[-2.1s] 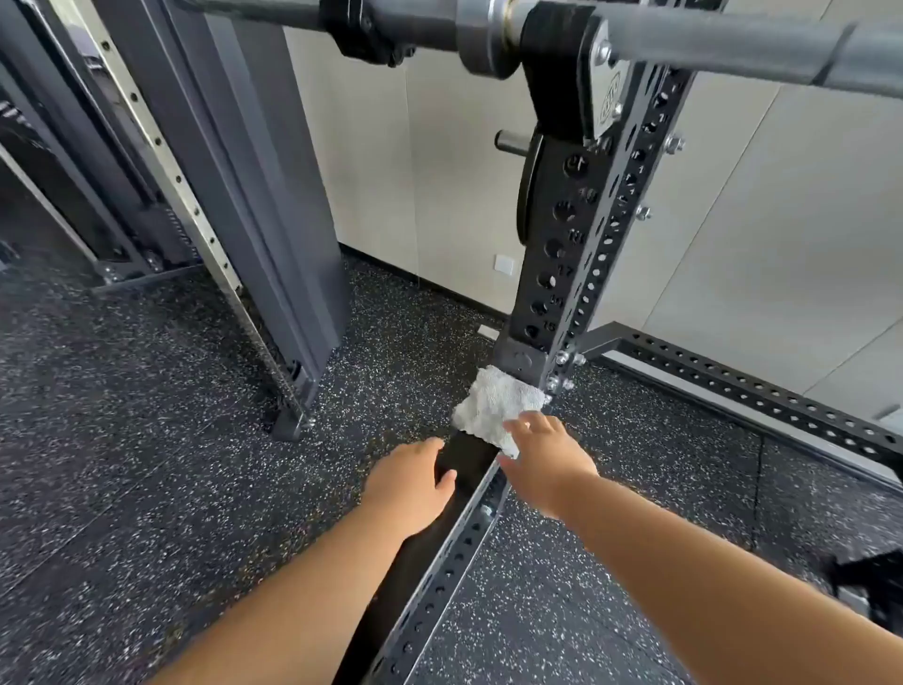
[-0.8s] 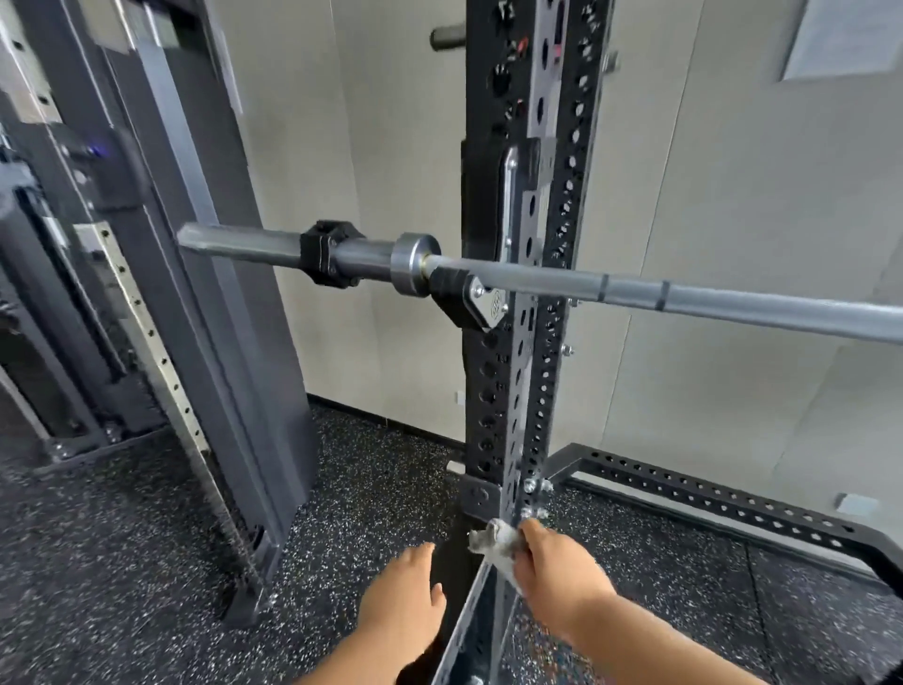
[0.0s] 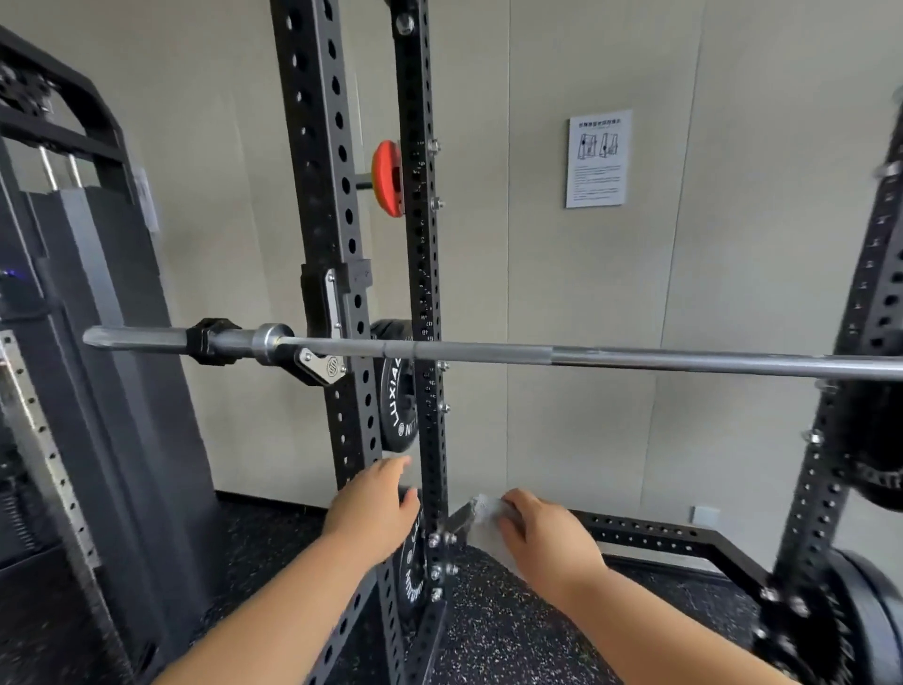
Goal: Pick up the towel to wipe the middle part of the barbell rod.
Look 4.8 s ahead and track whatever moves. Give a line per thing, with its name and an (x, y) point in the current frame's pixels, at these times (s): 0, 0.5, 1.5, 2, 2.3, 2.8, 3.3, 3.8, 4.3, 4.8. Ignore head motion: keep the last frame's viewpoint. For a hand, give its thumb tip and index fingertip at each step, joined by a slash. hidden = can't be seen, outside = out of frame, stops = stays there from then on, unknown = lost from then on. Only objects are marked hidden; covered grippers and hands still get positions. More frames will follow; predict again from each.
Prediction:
small gray towel: (488, 527) (669, 567) (787, 564) outside outside (899, 370) (855, 378) (835, 376) stops
left hand: (412, 480)/(408, 450) (557, 485)/(551, 454) (661, 464)/(655, 431) (801, 398)/(785, 369) (837, 353)/(824, 330) (774, 343)/(731, 341) (732, 351)/(693, 359) (750, 356)/(700, 363) stops
right hand: (505, 510)/(502, 509) (685, 545)/(687, 549) (816, 543)/(813, 543) outside outside outside (885, 359)/(882, 352) (841, 365)/(858, 355) (863, 359)/(864, 361) (842, 358)/(852, 356)

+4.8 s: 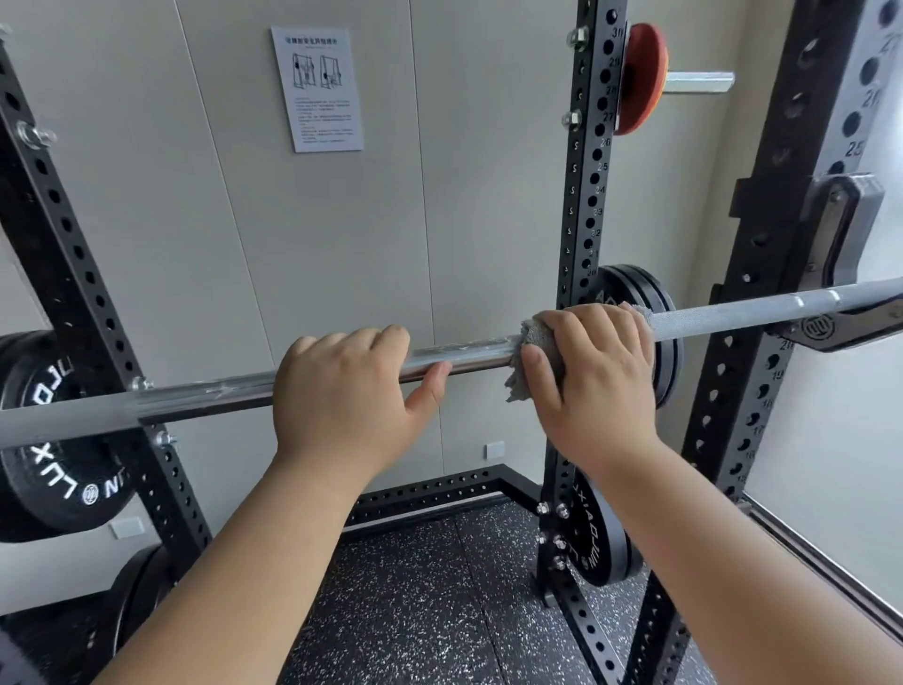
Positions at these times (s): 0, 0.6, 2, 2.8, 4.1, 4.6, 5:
small gray towel: (538, 354) (549, 362) (485, 359) (425, 372) (334, 384) (293, 394) (210, 405)
left hand: (436, 359)/(389, 373) (431, 358)/(388, 373) (425, 351)/(386, 370) (343, 360)/(332, 349) (244, 374)/(215, 398) (164, 365)/(129, 414) (141, 366)/(134, 404)
right hand: (535, 338)/(548, 328) (564, 343)/(565, 325) (510, 331)/(513, 342) (440, 383)/(434, 336) (327, 401)/(356, 356) (287, 402)/(307, 366) (198, 376)/(269, 387)

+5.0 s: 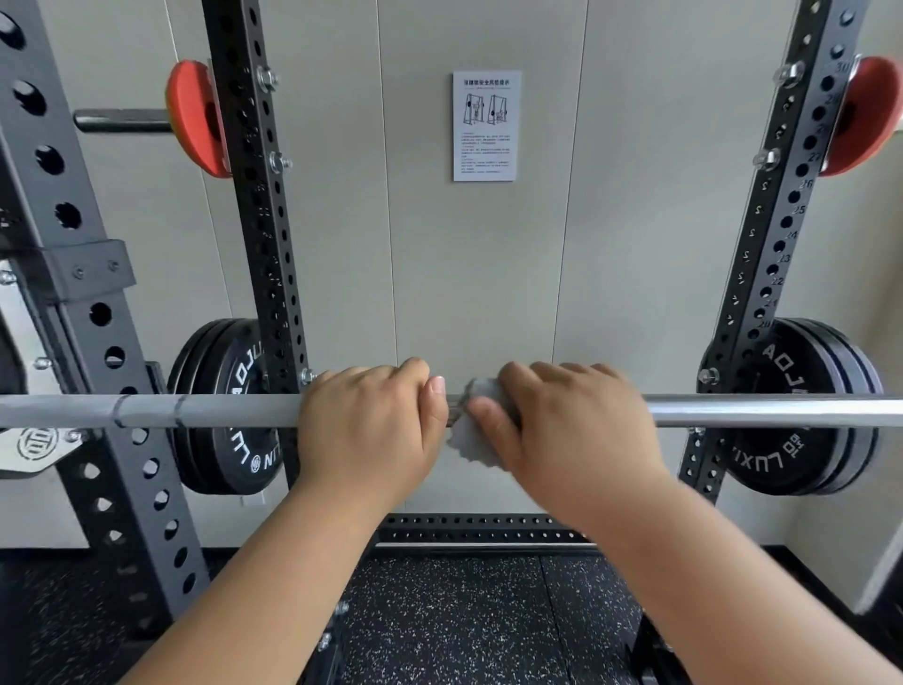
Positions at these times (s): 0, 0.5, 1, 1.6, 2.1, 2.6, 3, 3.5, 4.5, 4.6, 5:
small gray towel: (478, 418) (463, 421) (515, 425) (516, 413) (468, 423) (432, 424) (435, 420) (469, 423) (471, 426) (453, 419) (523, 417)
left hand: (427, 373)/(411, 406) (419, 376)/(411, 400) (421, 350)/(378, 401) (386, 375)/(379, 394) (403, 359)/(350, 401) (379, 364)/(352, 401) (370, 377)/(357, 392) (373, 379)/(353, 419) (391, 374)/(361, 377) (392, 381)/(361, 397) (388, 379)/(355, 425)
right hand: (481, 391)/(523, 409) (477, 371)/(511, 412) (503, 360)/(561, 411) (503, 420)/(547, 399) (473, 428)/(479, 394) (441, 422)/(454, 398) (457, 387)/(480, 406) (471, 365)/(515, 399) (469, 397)/(508, 410) (453, 371)/(509, 408) (527, 391)/(555, 403)

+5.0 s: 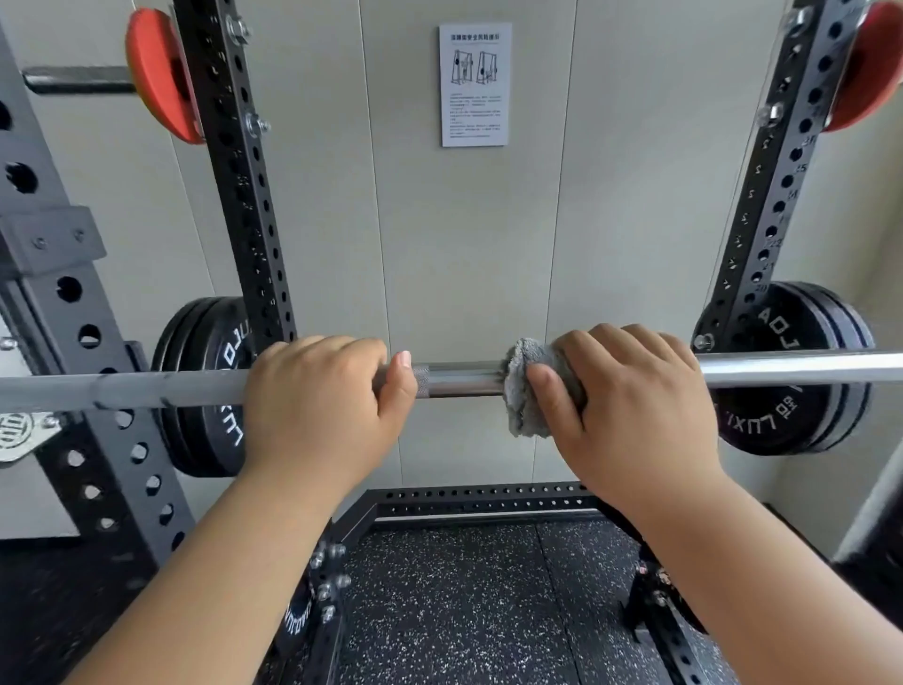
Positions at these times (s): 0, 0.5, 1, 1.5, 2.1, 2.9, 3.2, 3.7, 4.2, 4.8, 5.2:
small gray towel: (535, 384) (587, 382) (628, 375) (647, 378) (629, 368) (617, 385) (665, 365) (698, 375) (682, 388) (729, 361) (759, 377)
left hand: (390, 348)/(357, 398) (475, 322)/(441, 379) (481, 335)/(456, 391) (548, 345)/(529, 390) (548, 350)/(534, 388) (555, 330)/(526, 389) (581, 376)/(522, 373) (548, 322)/(520, 379) (572, 387)/(541, 367) (561, 318)/(526, 375) (738, 359)/(674, 362)
right hand: (540, 356)/(567, 369) (616, 340)/(632, 377) (664, 328)/(683, 373) (691, 337)/(702, 375) (667, 325)/(706, 371) (651, 364)/(642, 351) (718, 334)/(722, 363) (758, 364)/(738, 361) (731, 384)/(715, 361) (781, 319)/(794, 363) (784, 391)/(780, 339)

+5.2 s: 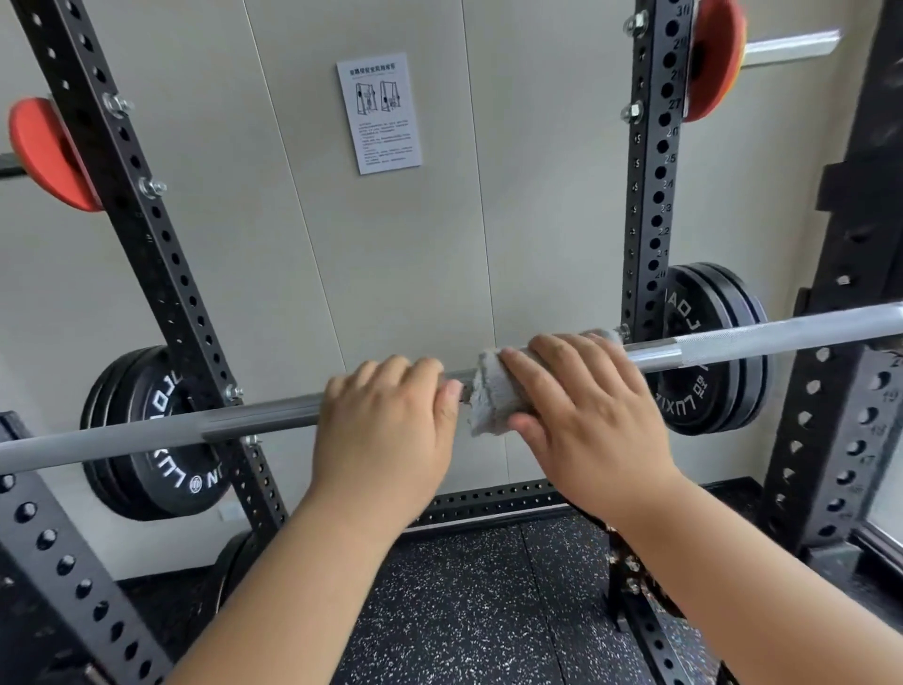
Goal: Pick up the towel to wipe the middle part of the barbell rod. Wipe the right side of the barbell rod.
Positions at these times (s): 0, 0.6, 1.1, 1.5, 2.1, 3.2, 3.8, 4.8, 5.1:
small gray towel: (498, 388) (585, 370) (589, 379) (589, 368) (647, 367) (819, 313) (781, 327) (868, 314) outside
left hand: (453, 379)/(437, 381) (470, 336)/(438, 388) (521, 373)/(492, 379) (519, 355)/(497, 392) (521, 345)/(485, 399) (628, 320)/(599, 371) (655, 319)/(622, 363) (785, 334)/(721, 356) (901, 308)/(832, 325)
right hand: (510, 400)/(523, 350) (599, 366)/(617, 343) (619, 374)/(617, 336) (613, 358)/(625, 347) (690, 378)/(664, 332) (820, 311)/(829, 314) (810, 319)/(810, 311) outside outside

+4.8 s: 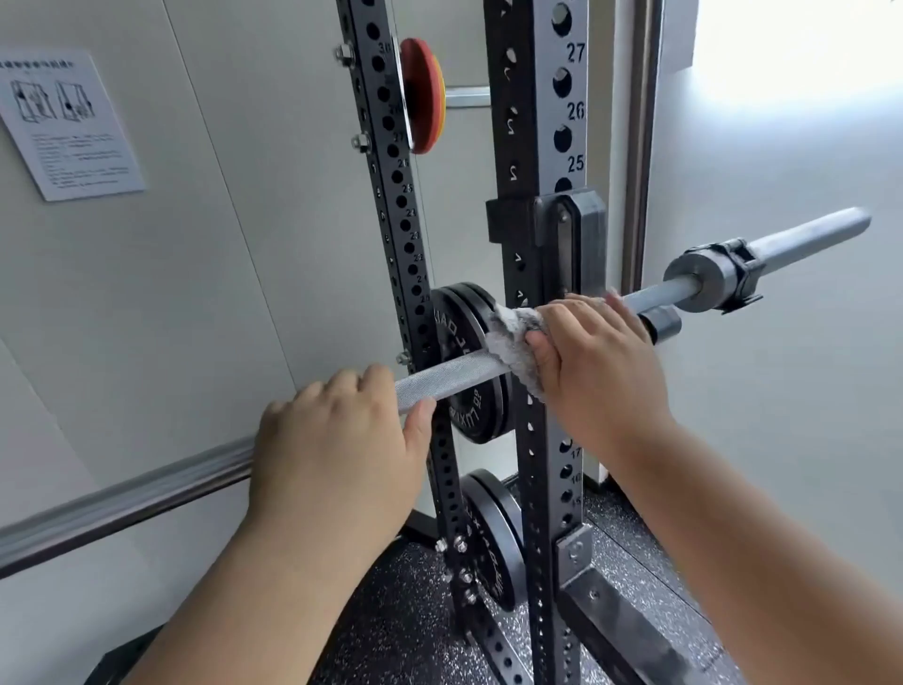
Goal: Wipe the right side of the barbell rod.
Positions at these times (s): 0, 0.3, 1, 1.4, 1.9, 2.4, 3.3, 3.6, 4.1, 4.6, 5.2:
small gray towel: (516, 343) (545, 312) (618, 292) (628, 292) (655, 285) (732, 252) (711, 272) (673, 270) (733, 258) (720, 288) (701, 312)
left hand: (422, 389)/(383, 416) (526, 340)/(491, 358) (602, 301)/(570, 326) (601, 313)/(581, 335) (608, 282)/(555, 337) (627, 292)/(560, 338) (615, 286)/(554, 334) (597, 291)/(559, 347) (588, 290)/(568, 330) (683, 272)/(685, 246) (653, 276)/(686, 239)
right hand: (541, 326)/(545, 330) (575, 322)/(578, 324) (658, 279)/(610, 294) (656, 301)/(635, 284) (673, 296)/(660, 291) (769, 245)/(762, 246) (733, 266)/(728, 257) (691, 268)/(681, 252) (746, 255)/(737, 239) (732, 305)/(735, 271) (706, 330)/(711, 291)

